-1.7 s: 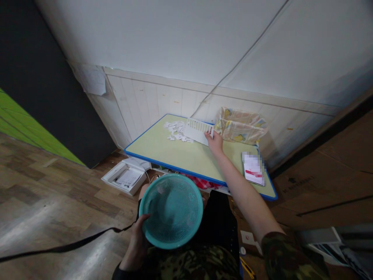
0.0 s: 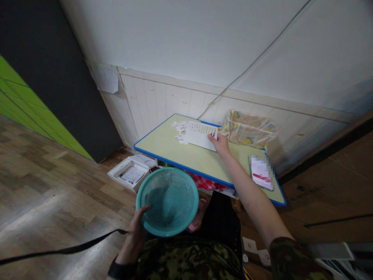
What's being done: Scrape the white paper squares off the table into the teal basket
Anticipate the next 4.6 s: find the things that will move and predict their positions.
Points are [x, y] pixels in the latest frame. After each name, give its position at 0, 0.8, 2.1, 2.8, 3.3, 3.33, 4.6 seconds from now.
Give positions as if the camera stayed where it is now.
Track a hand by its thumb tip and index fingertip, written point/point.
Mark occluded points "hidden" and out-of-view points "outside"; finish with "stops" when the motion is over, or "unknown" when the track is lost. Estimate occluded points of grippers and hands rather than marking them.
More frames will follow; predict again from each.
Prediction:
teal plastic basket: [167, 202] [167, 197] [166, 189] [169, 189] stops
white slotted plastic scraper: [201, 135] [201, 138] [196, 143] [193, 150] [193, 146] [193, 146] [196, 145]
left hand: [151, 206]/[153, 198] [150, 201]/[152, 194] [150, 193]/[154, 186] stops
right hand: [208, 135]/[209, 137] [209, 136]/[210, 138] [204, 141]/[204, 141] [201, 146]/[201, 147] [202, 144]/[202, 145] [202, 144]/[202, 145] [204, 143]/[204, 143]

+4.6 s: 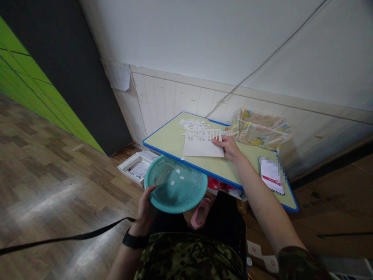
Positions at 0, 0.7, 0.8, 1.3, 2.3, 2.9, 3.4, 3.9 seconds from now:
white slotted plastic scraper: [203, 143] [210, 134] [210, 134] [207, 137] [205, 140] [207, 141] [211, 140] [210, 142]
right hand: [212, 142]/[212, 142] [217, 136]/[217, 137] [217, 136]/[217, 136] [213, 137]/[214, 138] [214, 140]/[214, 140] [215, 139]/[216, 140] stops

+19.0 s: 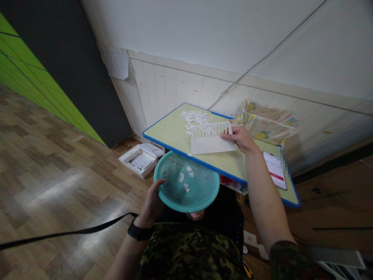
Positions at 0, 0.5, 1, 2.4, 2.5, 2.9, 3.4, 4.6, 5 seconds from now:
teal plastic basket: [186, 180] [187, 181] [186, 180] [184, 181] [184, 181] [181, 182] [181, 181] [178, 181] [177, 181]
white slotted plastic scraper: [213, 138] [213, 138] [211, 138] [214, 132] [211, 132] [201, 143] [217, 135] [202, 135] [208, 136]
left hand: [168, 178]/[171, 174] [168, 178]/[171, 174] [168, 179]/[171, 174] [166, 180]/[169, 177] [165, 180]/[169, 177] [164, 181]/[168, 177] [164, 181]/[168, 176] [160, 182]/[163, 177] [161, 181]/[164, 175]
right hand: [221, 137]/[223, 137] [221, 137]/[224, 138] [221, 137]/[222, 137] [221, 132]/[223, 132] [219, 132]/[221, 132] [209, 146]/[210, 150] [223, 140]/[228, 150] [209, 138]/[215, 146] [214, 141]/[216, 145]

